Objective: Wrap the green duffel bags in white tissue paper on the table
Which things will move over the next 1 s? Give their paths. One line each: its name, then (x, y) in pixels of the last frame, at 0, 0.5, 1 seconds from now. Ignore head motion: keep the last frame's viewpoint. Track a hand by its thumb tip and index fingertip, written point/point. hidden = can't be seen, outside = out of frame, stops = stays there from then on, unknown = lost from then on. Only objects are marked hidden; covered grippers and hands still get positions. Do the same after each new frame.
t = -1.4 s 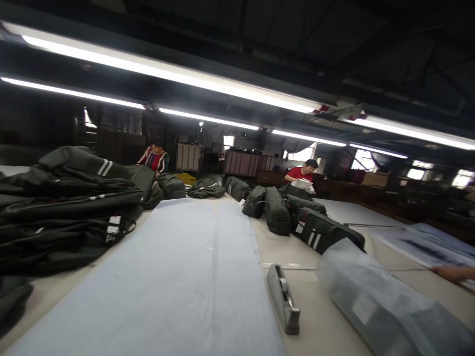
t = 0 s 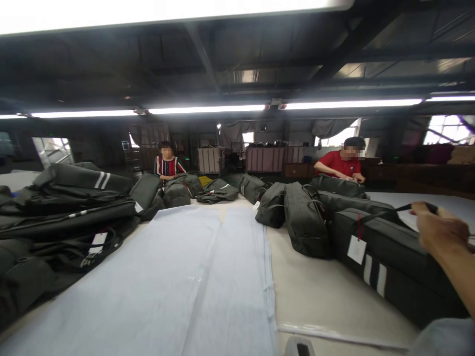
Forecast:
green duffel bag with white stripes and tag: (393, 262) (321, 300) outside

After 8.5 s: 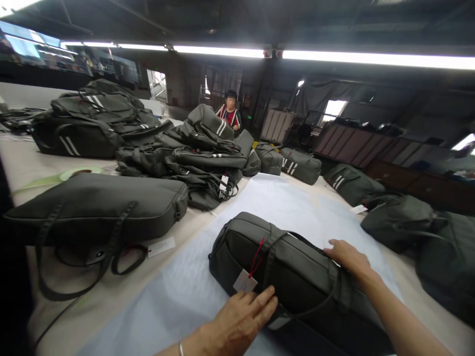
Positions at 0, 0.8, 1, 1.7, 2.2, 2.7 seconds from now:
green duffel bag with white stripes and tag: (293, 285) (288, 281) (287, 276) (300, 271) (297, 279) (287, 288)
left hand: (256, 321)/(277, 302) (227, 282)/(232, 273) (233, 260)/(237, 246) (302, 243)/(289, 243) (306, 243)/(290, 241) (306, 252)/(288, 251)
right hand: (326, 243)/(325, 241) (306, 245)/(301, 244) (307, 243)/(300, 246) (393, 304)/(382, 307) outside outside/(358, 337)

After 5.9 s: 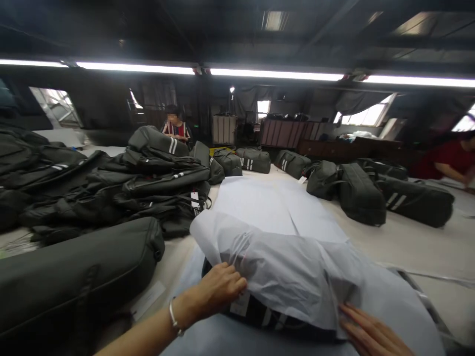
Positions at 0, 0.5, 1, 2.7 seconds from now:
white tissue paper sheet: (286, 272) (278, 255) (274, 250) outside
left hand: (239, 294)/(237, 292) (213, 209)/(211, 212) (207, 214)/(210, 219) outside
right hand: (355, 345)/(342, 327) (314, 261)/(311, 244) unknown

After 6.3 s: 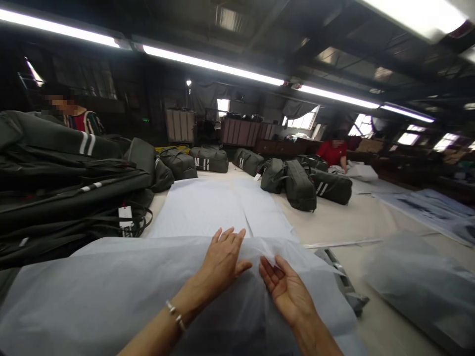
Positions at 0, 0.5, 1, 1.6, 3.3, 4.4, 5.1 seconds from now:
white tissue paper sheet: (193, 292) (199, 284) (199, 281) (202, 294) (234, 287) (221, 278) (181, 302)
left hand: (247, 263)/(248, 234) (252, 247)/(249, 251) (267, 261)/(270, 253) (278, 290)/(271, 267) (289, 292)/(278, 268) (291, 298)/(278, 273) (65, 314)/(67, 288)
right hand: (271, 256)/(277, 257) (277, 255)/(285, 234) (267, 248)/(267, 248) (313, 249)/(305, 244) (344, 271)/(347, 273) (264, 244)/(246, 232) (214, 239)/(212, 234)

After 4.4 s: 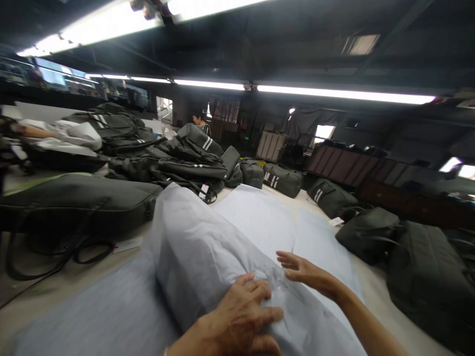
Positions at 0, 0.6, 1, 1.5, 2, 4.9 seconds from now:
white tissue paper sheet: (230, 272) (196, 251) (184, 235) (188, 247) (183, 250) (213, 266)
left hand: outside/(282, 318) (161, 202)/(166, 194) (162, 205)/(172, 209) (159, 222)/(165, 233) (144, 228)/(143, 238) (198, 225)/(200, 230)
right hand: (283, 274)/(274, 255) (235, 225)/(239, 225) (184, 208)/(189, 211) (198, 207)/(202, 215) (199, 209)/(202, 217) (266, 257)/(272, 270)

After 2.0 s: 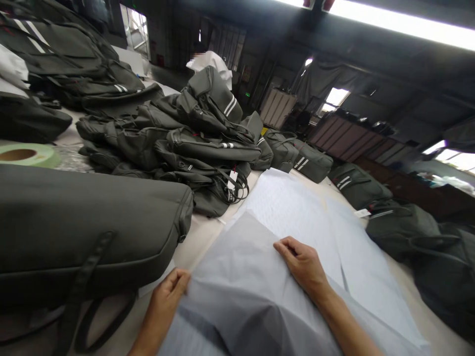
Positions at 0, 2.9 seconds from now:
white tissue paper sheet: (249, 292) (318, 337)
left hand: (190, 273)/(189, 283) (308, 294)/(301, 293)
right hand: (276, 243)/(279, 252) outside

